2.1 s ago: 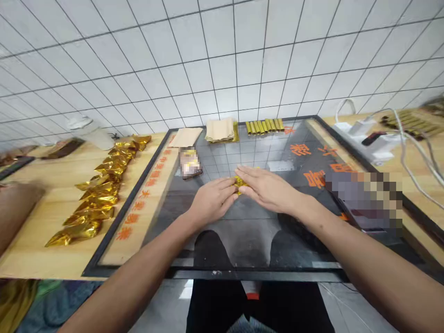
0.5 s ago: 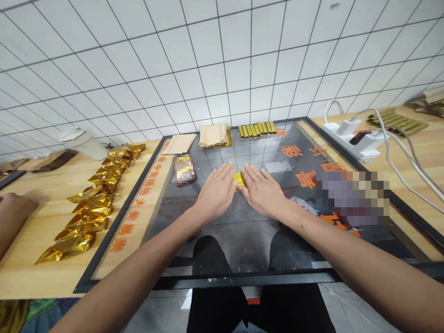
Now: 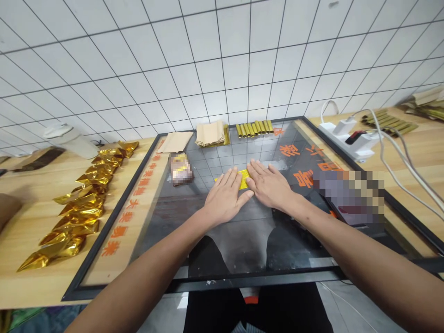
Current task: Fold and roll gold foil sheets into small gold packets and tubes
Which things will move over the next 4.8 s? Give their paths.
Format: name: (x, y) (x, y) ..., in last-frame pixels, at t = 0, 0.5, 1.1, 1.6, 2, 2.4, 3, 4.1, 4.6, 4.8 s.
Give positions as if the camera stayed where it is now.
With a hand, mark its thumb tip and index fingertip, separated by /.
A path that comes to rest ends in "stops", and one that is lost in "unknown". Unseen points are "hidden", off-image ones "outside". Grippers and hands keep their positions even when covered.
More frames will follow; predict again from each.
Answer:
left hand: (252, 193)/(241, 175) (246, 191)/(243, 170) (249, 193)/(242, 170) (247, 191)/(243, 170) (250, 192)/(241, 170) (244, 205)/(240, 178) (226, 216)/(230, 193) (236, 204)/(238, 183) stops
right hand: (248, 180)/(248, 167) (230, 186)/(230, 169) (234, 182)/(235, 167) (234, 182)/(234, 169) (235, 183)/(236, 168) (236, 188)/(235, 171) (240, 187)/(241, 170) (232, 197)/(234, 177) (230, 192)/(233, 171) (231, 194)/(233, 175)

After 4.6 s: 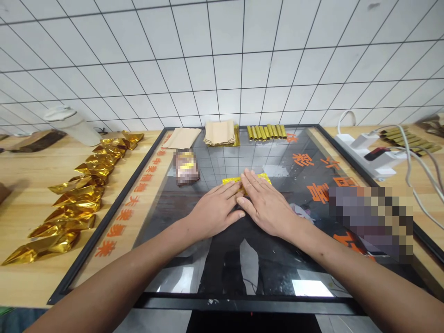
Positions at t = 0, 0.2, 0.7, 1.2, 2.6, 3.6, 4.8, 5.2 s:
left hand: (245, 214)/(247, 190) (244, 213)/(246, 191) (245, 213)/(247, 192) (244, 214)/(244, 193) (242, 212)/(240, 191) (244, 212)/(241, 191) (248, 204)/(242, 179) (244, 204)/(234, 180)
right hand: (239, 200)/(242, 177) (240, 201)/(242, 181) (244, 201)/(245, 178) (248, 197)/(251, 178) (241, 214)/(252, 188) (246, 197)/(255, 177) (242, 193)/(246, 175) (243, 193)/(246, 175)

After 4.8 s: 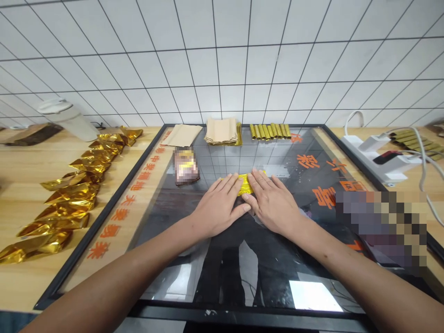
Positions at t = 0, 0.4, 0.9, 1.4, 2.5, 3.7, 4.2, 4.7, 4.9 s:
left hand: (250, 206)/(244, 180) (246, 207)/(235, 181) (244, 207)/(237, 184) (243, 207)/(237, 185) (242, 206)/(237, 184) (242, 206)/(237, 185) (239, 206)/(232, 183) (252, 214)/(245, 182) (252, 214)/(246, 181)

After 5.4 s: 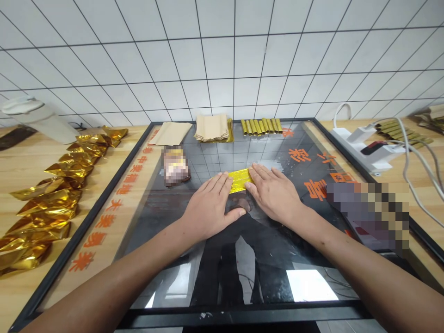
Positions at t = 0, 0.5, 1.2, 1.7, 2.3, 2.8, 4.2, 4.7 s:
left hand: (244, 210)/(231, 180) (243, 210)/(230, 180) (240, 216)/(242, 194) (237, 215)/(236, 200) (236, 214)/(239, 199) (234, 216)/(236, 199) stops
right hand: (248, 184)/(249, 168) (236, 200)/(235, 180) (246, 192)/(244, 175) (246, 192)/(244, 174) (237, 208)/(239, 187) (249, 200)/(254, 182) (243, 205)/(255, 205) (253, 197)/(264, 199)

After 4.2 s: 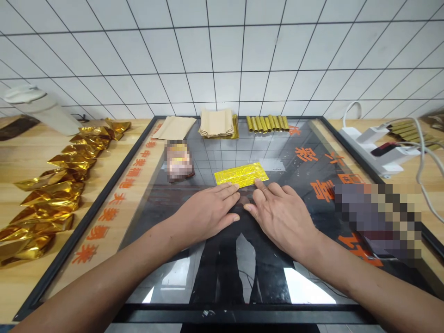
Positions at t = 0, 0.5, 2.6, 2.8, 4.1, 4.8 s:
left hand: (240, 218)/(240, 197) (239, 216)/(240, 197) (207, 196)/(218, 203) (209, 190)/(214, 199) (233, 207)/(238, 203) (228, 205)/(236, 204)
right hand: (247, 203)/(259, 204) (258, 196)/(269, 198) (245, 205)/(253, 203) (245, 205)/(254, 202) (240, 211)/(248, 204) (259, 195)/(269, 200)

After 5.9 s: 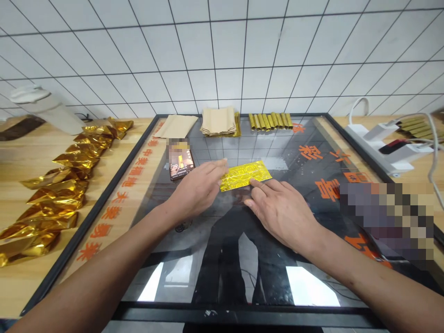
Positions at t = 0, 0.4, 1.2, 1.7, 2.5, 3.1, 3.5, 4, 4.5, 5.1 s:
folded gold foil sheet: (245, 175) (250, 183) (241, 192) (239, 177) (240, 170) stops
left hand: (216, 181)/(229, 176) (226, 191)/(241, 187) (235, 202)/(242, 199) (244, 201)/(241, 186) (243, 201)/(240, 190) (243, 203)/(247, 191) (243, 203)/(246, 191) (244, 204)/(246, 194) (245, 204)/(245, 195) (235, 191)/(238, 186)
right hand: (248, 200)/(255, 199) (259, 188)/(260, 185) (262, 185)/(263, 184) (259, 189)/(262, 188) (242, 201)/(251, 201) (243, 201)/(248, 194) (242, 201)/(248, 198) (252, 193)/(262, 196) (250, 192)/(258, 193) (250, 193)/(258, 194)

